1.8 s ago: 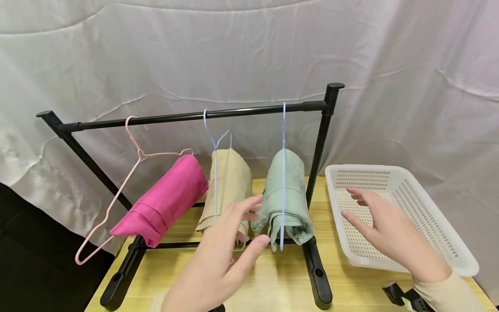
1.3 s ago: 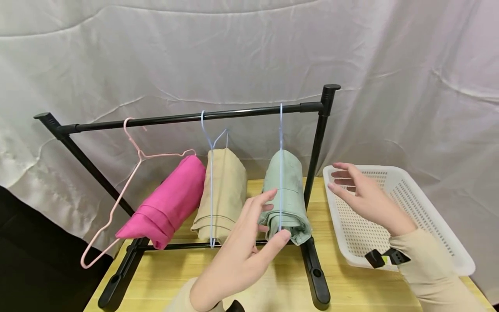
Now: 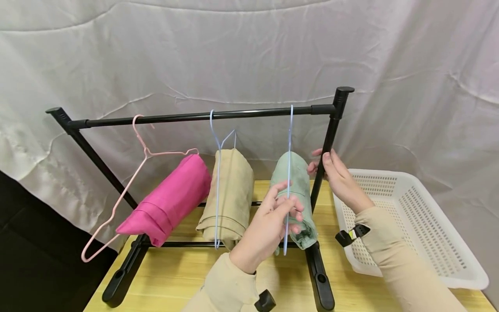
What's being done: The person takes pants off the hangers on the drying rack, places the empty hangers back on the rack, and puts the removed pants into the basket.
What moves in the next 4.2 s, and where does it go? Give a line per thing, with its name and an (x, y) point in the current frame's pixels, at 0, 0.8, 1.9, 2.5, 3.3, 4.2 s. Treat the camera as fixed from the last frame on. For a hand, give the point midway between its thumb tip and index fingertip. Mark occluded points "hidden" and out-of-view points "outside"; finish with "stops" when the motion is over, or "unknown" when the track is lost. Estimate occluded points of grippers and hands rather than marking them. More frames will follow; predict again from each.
mint green folded pants: (295, 189) (298, 197) (295, 187) (291, 194) (283, 213) (279, 228)
light blue wire hanger: (289, 173) (286, 168) (272, 155) (268, 158) (264, 179) (261, 193)
left hand: (296, 188) (288, 192) (275, 181) (267, 191) (261, 215) (256, 233)

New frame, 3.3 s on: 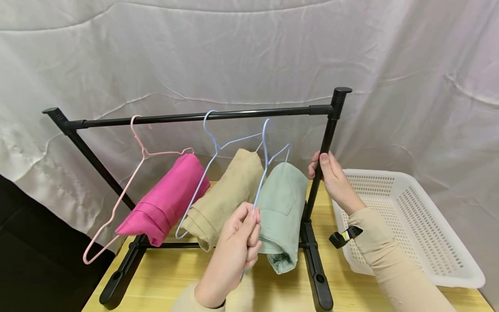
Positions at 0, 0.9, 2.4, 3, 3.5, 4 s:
mint green folded pants: (281, 213) (277, 227) (278, 229) (284, 229) stops
light blue wire hanger: (263, 179) (260, 193) (260, 194) (257, 195) (255, 195) (249, 193)
left hand: (260, 215) (255, 233) (255, 241) (253, 239) (249, 238) (245, 236)
right hand: (319, 159) (317, 159) (299, 219) (294, 216) (291, 209) (291, 204)

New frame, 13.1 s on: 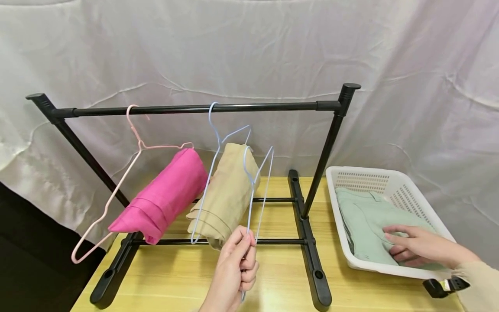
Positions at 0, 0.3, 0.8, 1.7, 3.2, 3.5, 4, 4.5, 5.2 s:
mint green folded pants: (377, 225) (377, 224) (420, 231) stops
light blue wire hanger: (253, 199) (256, 198) (258, 197) (263, 191) (273, 159) (275, 151) (283, 146) (285, 150) (287, 158)
left hand: (254, 239) (256, 239) (258, 238) (264, 231) (278, 196) (282, 186) (289, 178) (290, 178) (294, 185)
right hand: (389, 232) (385, 230) (376, 218) (368, 207) (325, 158) (320, 161) stops

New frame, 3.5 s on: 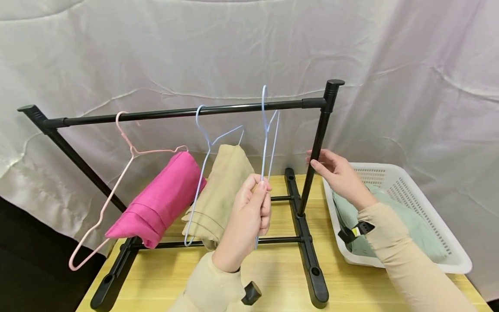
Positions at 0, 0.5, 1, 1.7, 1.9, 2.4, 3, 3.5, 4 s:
light blue wire hanger: (266, 150) (274, 145) (276, 149) (279, 157) (278, 158) (281, 161) (278, 162) (281, 168) (281, 168)
left hand: (270, 185) (277, 176) (279, 176) (284, 183) (285, 183) (285, 185) (278, 194) (270, 206) (223, 185)

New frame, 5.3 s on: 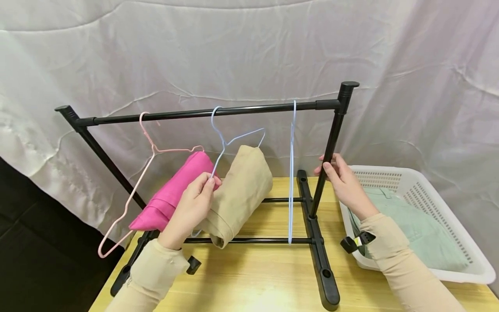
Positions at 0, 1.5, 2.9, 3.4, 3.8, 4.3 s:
beige folded pants: (239, 194) (244, 195) (247, 231) (241, 232) (243, 230) (247, 233)
light blue wire hanger: (221, 155) (222, 152) (232, 189) (226, 192) (222, 189) (219, 189)
left hand: (218, 181) (214, 183) (223, 224) (219, 230) (217, 226) (214, 225)
right hand: (323, 162) (323, 161) (282, 240) (259, 241) (258, 234) (260, 226)

